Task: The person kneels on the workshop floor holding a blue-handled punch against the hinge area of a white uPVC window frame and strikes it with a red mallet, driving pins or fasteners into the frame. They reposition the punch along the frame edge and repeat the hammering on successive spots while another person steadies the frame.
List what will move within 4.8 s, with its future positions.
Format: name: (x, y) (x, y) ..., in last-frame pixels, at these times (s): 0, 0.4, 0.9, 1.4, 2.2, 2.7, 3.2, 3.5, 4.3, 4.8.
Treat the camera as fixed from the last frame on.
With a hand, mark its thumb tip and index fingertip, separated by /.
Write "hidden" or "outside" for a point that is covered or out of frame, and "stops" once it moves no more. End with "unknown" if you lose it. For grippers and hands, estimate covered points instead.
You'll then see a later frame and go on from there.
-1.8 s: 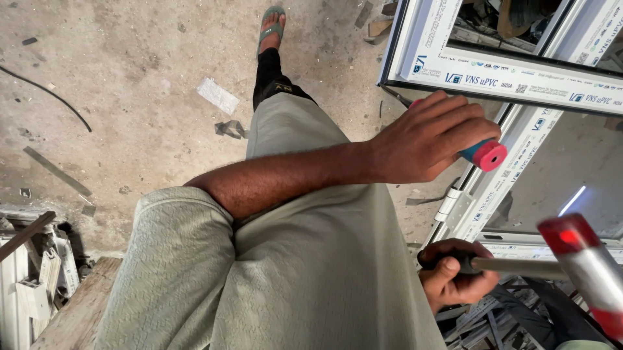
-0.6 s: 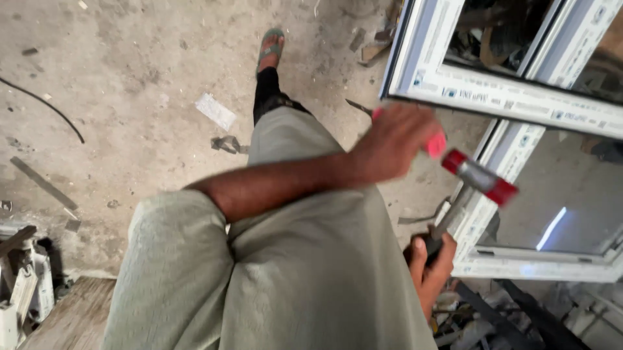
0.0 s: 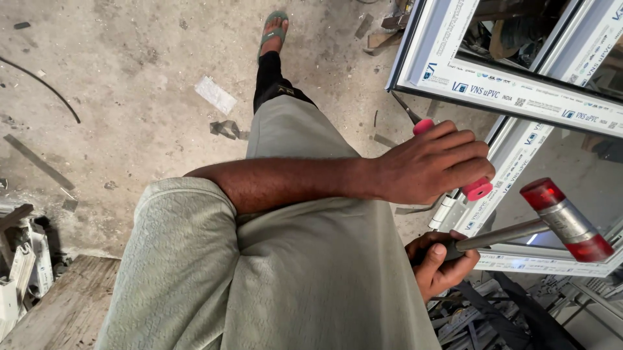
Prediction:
blue and pink handled chisel: (444, 152) (439, 152) (426, 163) (426, 153) (430, 165) (434, 185) (435, 185) (434, 185) (439, 180) (423, 200)
red-tipped metal mallet: (541, 226) (511, 222) (513, 258) (523, 268) (524, 230) (505, 239) (501, 281) (467, 287) (475, 341) (502, 325)
left hand: (468, 173)/(485, 173) (460, 163)/(469, 156) (444, 181)/(447, 177) (446, 167)/(448, 165) (452, 182)/(457, 173) (447, 197)/(468, 196) (449, 197)/(464, 197) (453, 201)/(456, 198) (461, 186)/(472, 183) (439, 215)/(454, 211)
right hand: (443, 243)/(454, 235) (435, 244)/(442, 238) (435, 256)/(448, 257) (441, 260)/(445, 263) (436, 246)/(444, 243) (424, 251)/(439, 247) (418, 271)/(428, 271) (410, 275)/(415, 282) (450, 294)/(448, 296) (461, 291)/(475, 295)

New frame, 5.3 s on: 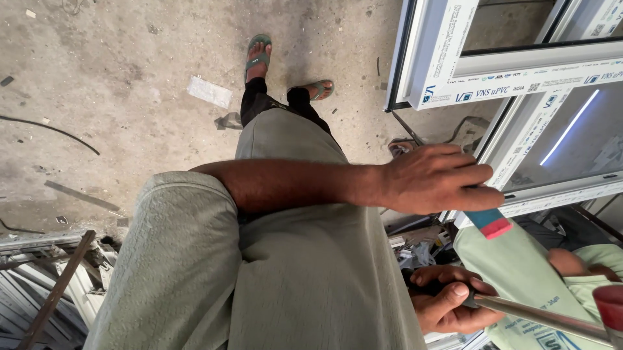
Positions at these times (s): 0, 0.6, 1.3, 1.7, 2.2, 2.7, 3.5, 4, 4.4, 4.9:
blue and pink handled chisel: (452, 180) (466, 164) (468, 155) (465, 153) (443, 132) (466, 169) (465, 160) (458, 160) (454, 157) (465, 160)
red-tipped metal mallet: (574, 329) (539, 259) (562, 341) (564, 301) (512, 223) (567, 265) (518, 349) outside (595, 305) (574, 282)
left hand: (476, 200)/(495, 199) (493, 179)/(514, 171) (497, 160)/(516, 152) (494, 159)/(508, 155) (475, 147)/(485, 143) (489, 184)/(516, 181) (492, 171)/(507, 170) (484, 174)/(500, 174) (484, 178)/(492, 176) (489, 170)/(508, 174)
right hand: (469, 289)/(475, 286) (447, 265)/(455, 267) (480, 281)/(507, 284) (472, 272)/(489, 277) (441, 252)/(450, 253) (454, 255)/(461, 258) (481, 297)/(511, 306) (495, 301)/(487, 299) (467, 272)/(478, 275) (457, 265)/(463, 271)

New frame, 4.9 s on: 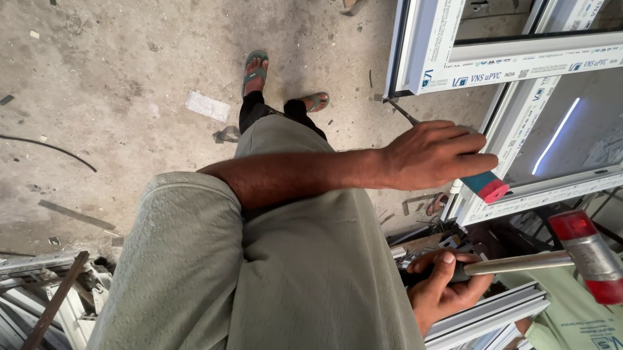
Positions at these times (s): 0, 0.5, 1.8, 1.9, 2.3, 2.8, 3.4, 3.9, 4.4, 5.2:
blue and pink handled chisel: (448, 153) (450, 151) (436, 174) (431, 165) (425, 162) (421, 163) (416, 160) (417, 160) (415, 163) (410, 167)
red-tipped metal mallet: (563, 259) (578, 290) (531, 227) (518, 227) (503, 266) (500, 316) (494, 246) (460, 250) (469, 265) (472, 282)
left hand: (471, 160)/(488, 161) (475, 154)/(488, 155) (457, 192)/(469, 190) (456, 187)/(470, 183) (455, 178)/(455, 177) (450, 169)/(445, 168) (445, 182)/(446, 181) (448, 181)/(445, 179) (438, 171)/(441, 170) (439, 193)/(436, 191)
right hand: (450, 253)/(457, 260) (466, 273)/(466, 275) (441, 244)/(446, 245) (434, 244)/(439, 247) (425, 250)/(426, 255) (433, 281)/(438, 284) (422, 246)/(426, 250) (411, 251)/(414, 258) (415, 261)/(422, 258) (409, 256)/(415, 261)

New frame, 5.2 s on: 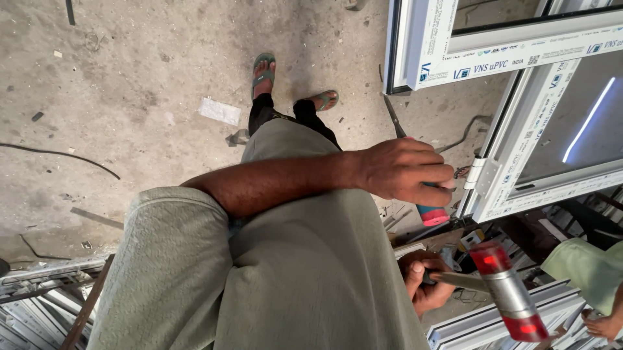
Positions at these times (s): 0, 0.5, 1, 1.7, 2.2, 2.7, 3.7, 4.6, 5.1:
blue and pink handled chisel: (415, 165) (410, 162) (344, 100) (353, 96) (330, 76) (300, 79) (302, 80) (394, 113) (321, 57)
red-tipped metal mallet: (489, 286) (462, 337) (419, 225) (416, 202) (412, 198) (426, 194) (432, 178) (437, 174) (432, 165)
left hand: (446, 193)/(442, 190) (439, 184)/(434, 184) (371, 96)/(366, 80) (366, 104)/(371, 94) (371, 56)/(359, 53) (327, 59)/(332, 30) (329, 57)/(327, 28) (413, 112)/(418, 77) (344, 48)/(335, 7)
right hand: (420, 258)/(428, 263) (431, 291)/(438, 293) (395, 241)/(399, 242) (397, 232)/(403, 231) (396, 228)/(404, 226) (405, 228)/(413, 224) (407, 217)/(414, 209) (410, 213)/(417, 206) (408, 208)/(413, 200)

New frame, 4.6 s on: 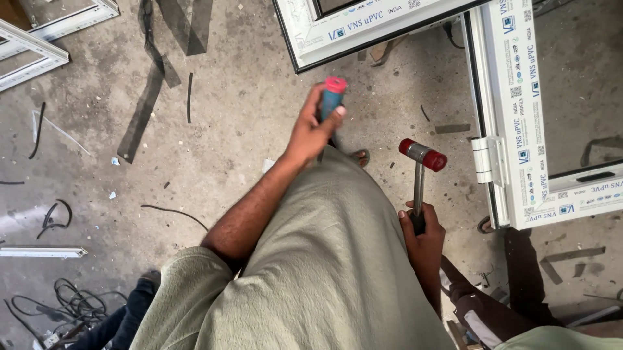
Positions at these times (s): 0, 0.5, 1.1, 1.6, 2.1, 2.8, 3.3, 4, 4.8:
blue and pink handled chisel: (328, 115) (278, 96) (286, 102) (245, 120) (302, 99) (373, 154) (402, 187) (435, 160) (438, 156)
red-tipped metal mallet: (420, 170) (413, 162) (412, 168) (395, 191) (425, 192) (437, 192) (455, 256) (510, 263) (554, 299)
left hand: (343, 111)/(337, 87) (286, 85)/(281, 68) (299, 91)/(297, 74) (263, 110)/(260, 106) (325, 110)/(323, 102) (379, 168)/(382, 160) (401, 196)/(425, 192) (451, 171)/(469, 167) (453, 159)/(470, 157)
right hand: (402, 213)/(410, 206) (400, 208)/(406, 201) (400, 212)/(407, 204) (393, 237)/(403, 225) (406, 238)/(413, 229) (413, 229)/(416, 227) (424, 243)/(420, 241) (452, 254)/(450, 249) (470, 269)/(465, 264)

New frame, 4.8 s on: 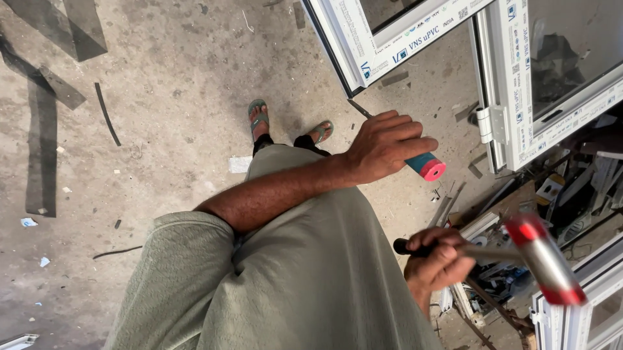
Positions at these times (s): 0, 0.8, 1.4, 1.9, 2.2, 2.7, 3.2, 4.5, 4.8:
blue and pink handled chisel: (399, 142) (396, 153) (395, 151) (370, 152) (374, 153) (359, 147) (387, 151) (345, 154) (391, 153)
red-tipped metal mallet: (521, 257) (477, 205) (469, 232) (422, 247) (431, 279) (402, 196) (441, 211) (374, 197) (488, 294)
left hand: (414, 141)/(431, 140) (423, 163)/(429, 163) (423, 157)/(424, 160) (403, 156)/(397, 157) (400, 149)/(398, 149) (389, 154)/(387, 151) (414, 159)/(410, 162) (369, 157)/(361, 156) (414, 163)/(413, 158)
right hand: (451, 246)/(442, 239) (430, 222)/(422, 225) (426, 234)/(420, 236) (408, 238)/(404, 236) (411, 250)/(412, 246) (393, 218)/(390, 221) (414, 225)/(404, 231) (383, 224)/(388, 226) (445, 269)/(438, 263)

